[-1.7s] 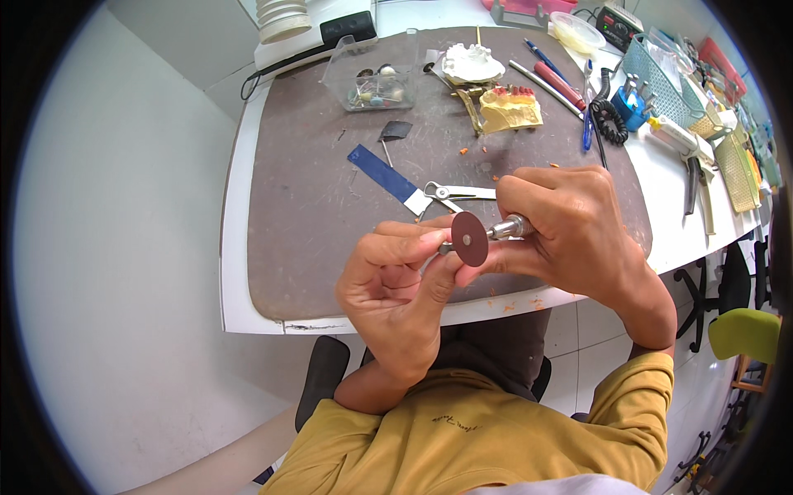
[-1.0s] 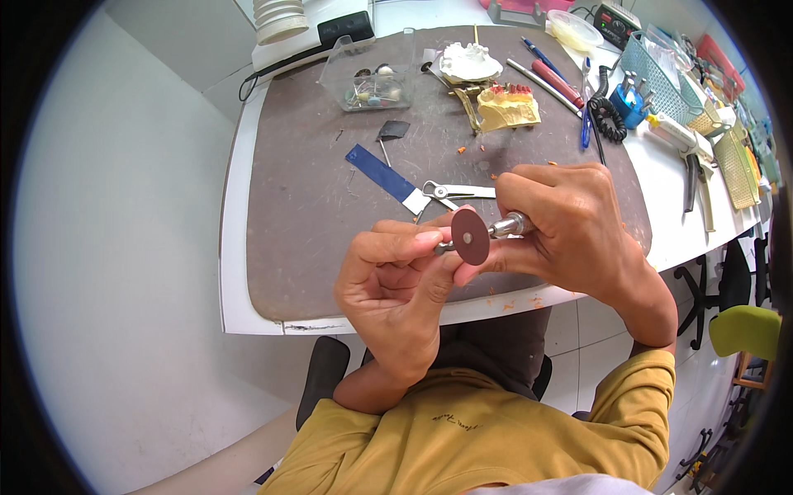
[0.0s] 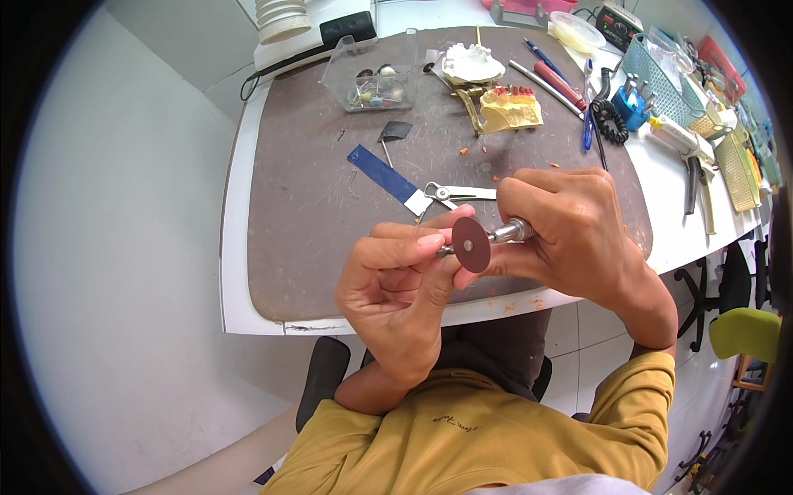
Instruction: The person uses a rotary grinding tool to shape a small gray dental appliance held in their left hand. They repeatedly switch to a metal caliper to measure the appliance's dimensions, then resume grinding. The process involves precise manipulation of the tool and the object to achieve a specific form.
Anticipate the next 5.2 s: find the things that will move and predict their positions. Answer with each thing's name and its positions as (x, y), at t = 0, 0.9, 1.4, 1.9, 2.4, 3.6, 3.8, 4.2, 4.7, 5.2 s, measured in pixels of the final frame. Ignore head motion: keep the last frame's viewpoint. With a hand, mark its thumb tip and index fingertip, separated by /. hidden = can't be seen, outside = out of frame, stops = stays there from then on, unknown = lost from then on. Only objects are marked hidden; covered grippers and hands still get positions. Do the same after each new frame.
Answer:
rotary grinding tool with red-brown disc: (512, 231) (509, 234) (513, 233) (515, 226) (512, 231) (553, 228) (538, 218) (517, 231) stops
small gray metal dental bridge: (445, 251) (445, 253) (449, 252) (444, 251) (444, 252) (455, 234) (433, 235) (430, 254) stops
left hand: (454, 263)/(428, 245) (452, 265)/(430, 246) (454, 267)/(432, 251) (454, 263)/(424, 241) (454, 265)/(424, 243) (459, 246)/(445, 219) (448, 246)/(422, 222) (448, 259)/(420, 242) (456, 264)/(426, 250) (455, 264)/(424, 250)
right hand: (466, 274)/(532, 228) (463, 274)/(532, 231) (466, 274)/(535, 231) (468, 271)/(533, 225) (468, 276)/(531, 230) (498, 243)/(492, 209) (481, 255)/(532, 216) (475, 275)/(532, 229) (476, 276)/(532, 231) (467, 277)/(539, 231)

